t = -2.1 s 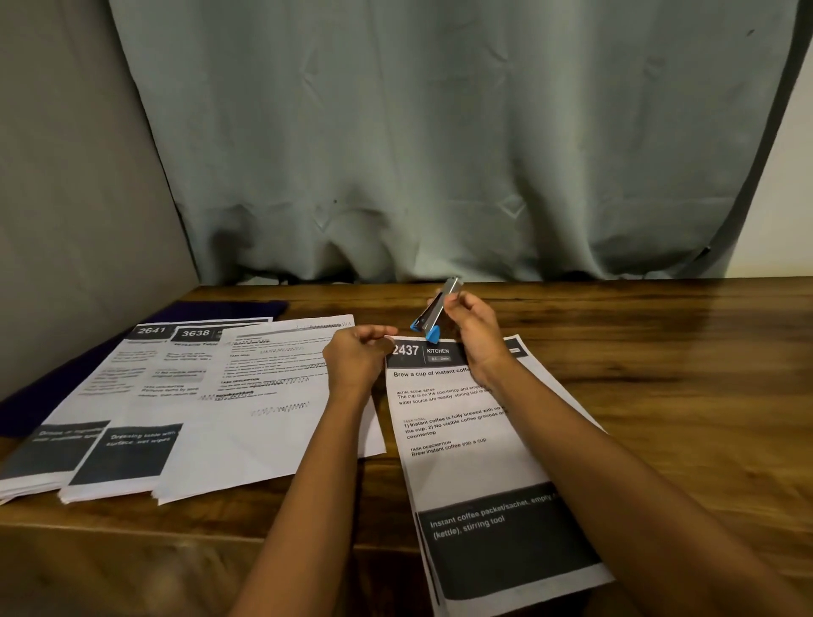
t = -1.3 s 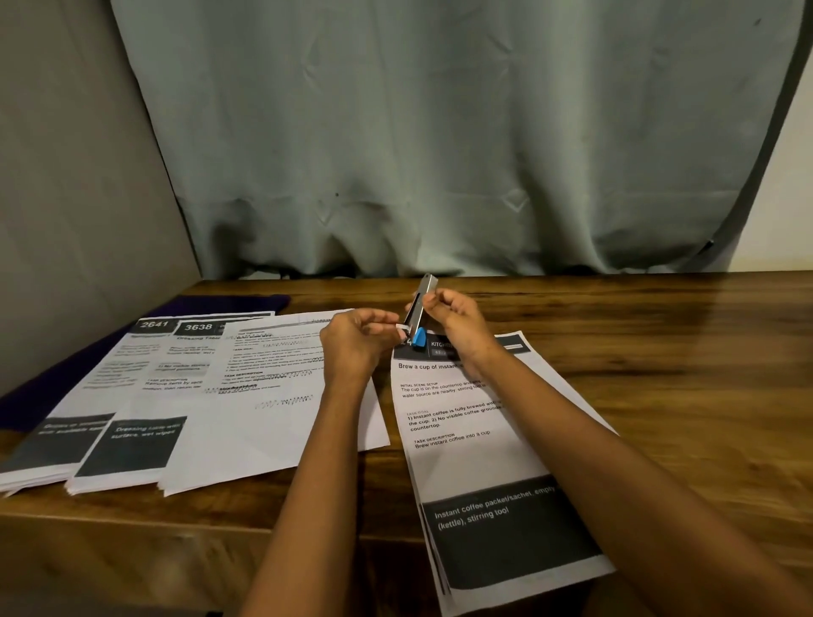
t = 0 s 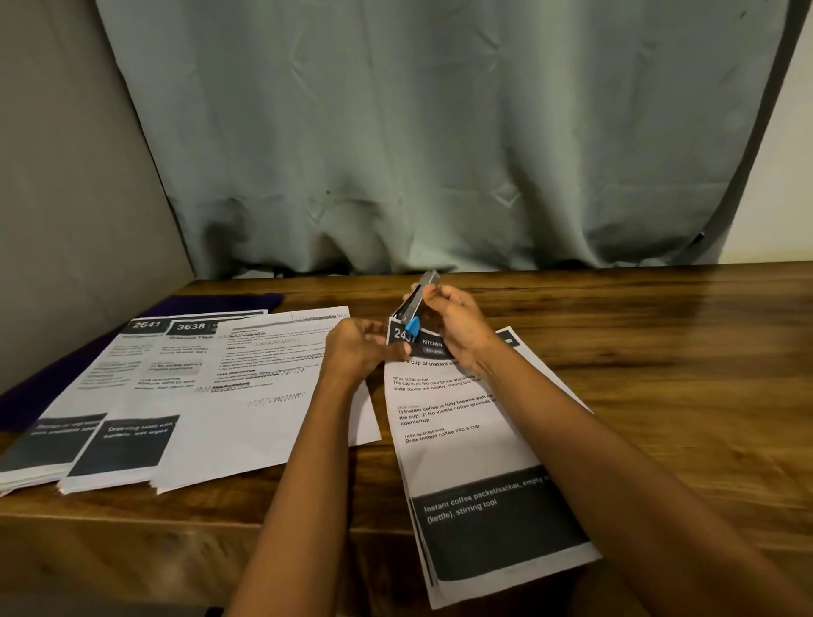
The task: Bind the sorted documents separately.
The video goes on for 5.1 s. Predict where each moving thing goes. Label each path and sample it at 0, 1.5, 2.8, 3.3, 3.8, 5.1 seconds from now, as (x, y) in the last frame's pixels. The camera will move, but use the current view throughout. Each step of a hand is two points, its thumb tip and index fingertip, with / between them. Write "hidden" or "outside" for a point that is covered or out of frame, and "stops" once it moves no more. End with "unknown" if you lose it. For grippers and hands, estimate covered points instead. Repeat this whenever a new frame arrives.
metal stapler with blue tip: (413, 305) hidden (575, 341) stops
paper stack with dark bands numbered 2437: (473, 439) (441, 369) (375, 384) stops
left hand: (412, 348)/(392, 333) (341, 291)/(339, 296) (580, 348)/(568, 335) outside outside outside
right hand: (422, 291)/(412, 293) (518, 360)/(504, 363) (683, 363)/(694, 332) outside outside outside

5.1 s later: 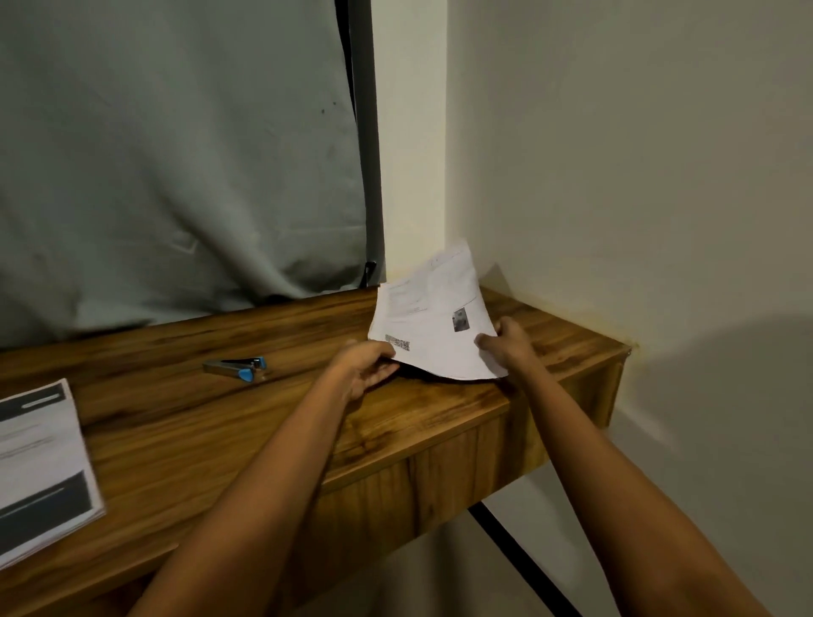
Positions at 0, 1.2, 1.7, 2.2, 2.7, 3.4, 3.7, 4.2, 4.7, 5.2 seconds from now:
white paper stack with QR code: (434, 318) (284, 293) (280, 292) (268, 320) (246, 319) (241, 310) (214, 310) (211, 315) (208, 314) (205, 322)
left hand: (394, 356)/(390, 347) (216, 300)/(212, 293) (208, 299)/(204, 290) (174, 226)/(190, 227) (135, 193)/(143, 162) (111, 163)/(127, 152) (92, 186)/(114, 171) (91, 207)/(108, 211) (92, 195)/(112, 199) (37, 168)/(74, 177)
right hand: (478, 336)/(489, 334) (344, 326)/(338, 325) (336, 285)/(334, 284) (316, 260)/(313, 258) (301, 230)/(294, 230) (297, 201)/(296, 191) (268, 262)/(269, 251) (271, 284)/(268, 278) (269, 239)/(260, 241) (264, 220)/(252, 219)

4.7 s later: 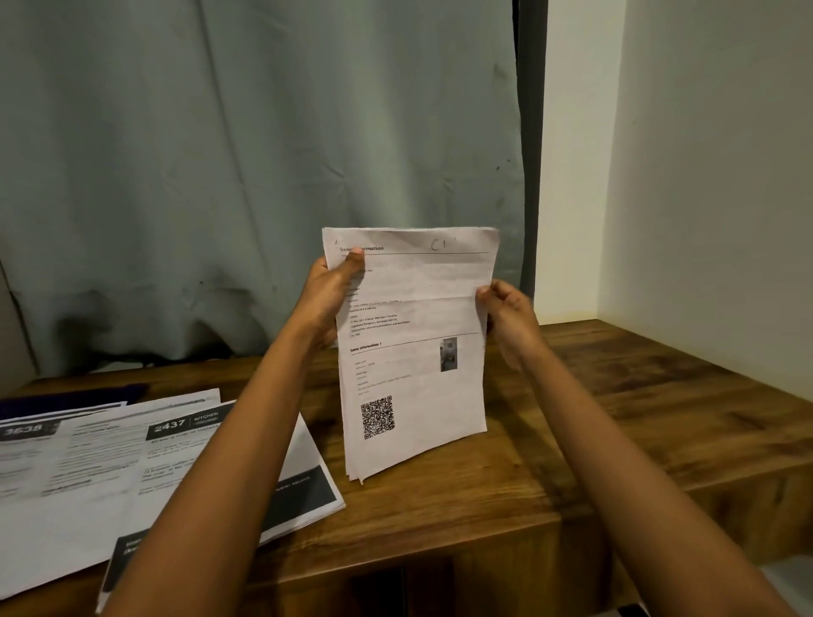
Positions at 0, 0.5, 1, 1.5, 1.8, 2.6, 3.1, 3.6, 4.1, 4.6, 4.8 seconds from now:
white paper stack with QR code: (412, 346) (413, 353) (416, 390) (418, 464) (418, 475) stops
left hand: (363, 250)/(374, 252) (351, 233)/(367, 238) (333, 265)/(348, 265) (329, 358)/(345, 372) (335, 364)/(346, 379) (333, 370)/(342, 378) stops
right hand: (478, 286)/(469, 287) (477, 269)/(463, 268) (460, 283)/(452, 289) (446, 365)/(448, 369) (401, 365)/(391, 346) (439, 367)/(439, 366) (427, 377)/(426, 393) (439, 386)/(445, 379) (455, 367)/(448, 364) (447, 344)/(439, 367) (432, 371)/(431, 372)

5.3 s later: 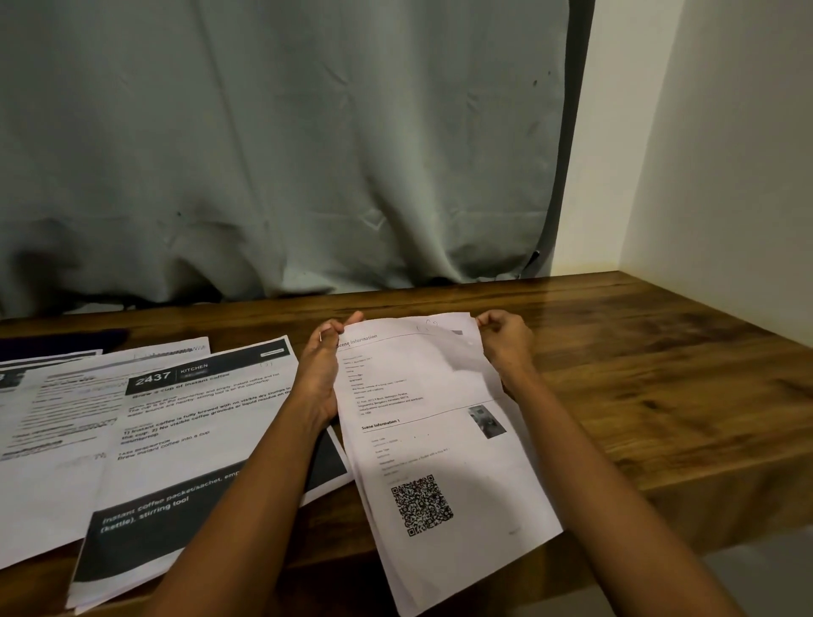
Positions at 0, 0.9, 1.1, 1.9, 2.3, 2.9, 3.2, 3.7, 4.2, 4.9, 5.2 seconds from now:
right hand: (478, 324)/(471, 326) (458, 312)/(449, 321) (457, 330)/(457, 330) (464, 321)/(466, 329) (469, 307)/(467, 302) (445, 346)/(447, 347) (440, 358)/(438, 348) (437, 368)/(436, 364) (452, 364)/(442, 363) (461, 319)/(457, 309) (455, 306)/(453, 302)

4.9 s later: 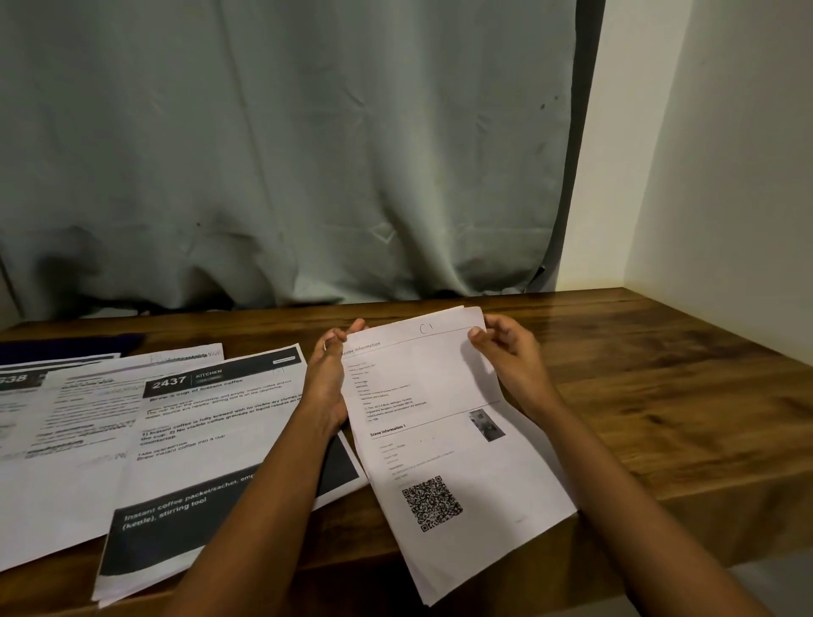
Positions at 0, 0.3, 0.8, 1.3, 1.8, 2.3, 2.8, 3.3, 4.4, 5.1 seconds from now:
white paper stack with QR code: (441, 440) (444, 439) (444, 440) (444, 438) (440, 440) (448, 441) (475, 467) (482, 471) (463, 432) (445, 294)
left hand: (340, 331)/(353, 341) (342, 328)/(355, 338) (343, 325)/(356, 330) (344, 325)/(356, 327) (345, 322)/(355, 327) (349, 324)/(357, 325) (374, 354)/(389, 350) (379, 374)/(387, 370) (356, 336)/(354, 334) (370, 208)/(374, 213)
right hand: (471, 331)/(467, 321) (464, 318)/(463, 314) (464, 324)/(468, 306) (461, 300)/(456, 299) (406, 318)/(401, 322) (467, 304)/(466, 303) (488, 340)/(492, 341) (484, 354)/(489, 350) (483, 346)/(483, 347) (524, 214)/(519, 206)

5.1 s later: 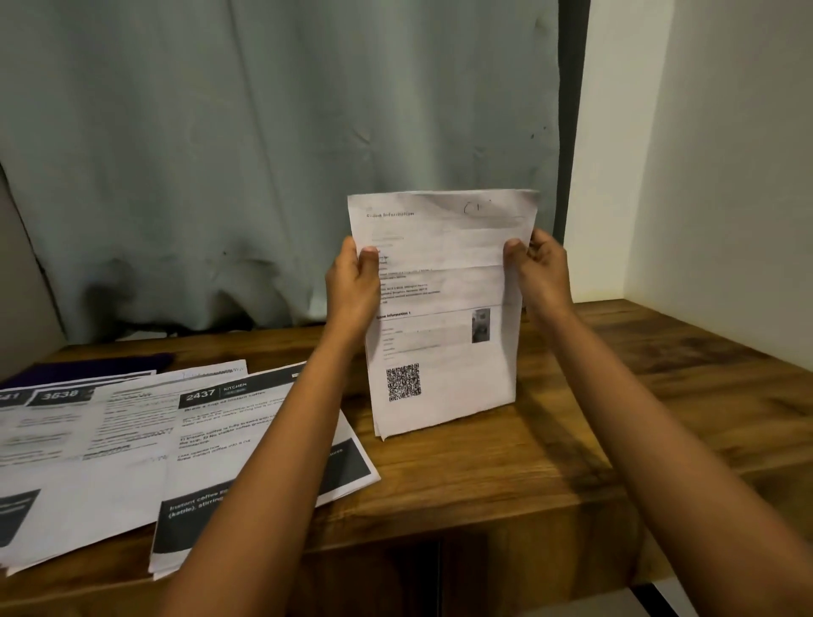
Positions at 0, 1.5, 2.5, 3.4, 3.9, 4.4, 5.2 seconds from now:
metal stapler with blue tip: hidden hidden hidden hidden (419, 367) (419, 321) (413, 336)
white paper stack with QR code: (443, 309) (428, 422) (432, 431) (448, 455) (459, 477) stops
left hand: (376, 237)/(380, 240) (351, 342)/(361, 342) (347, 351)/(358, 348) (363, 376)/(370, 370) (382, 378)/(387, 374) (378, 377)/(387, 372) (365, 374)/(377, 370)
right hand: (511, 237)/(507, 230) (448, 367)/(453, 348) (437, 563)/(409, 538) (459, 327)/(455, 327) (422, 378)/(429, 366) (427, 314)/(423, 310) (424, 329)/(421, 322)

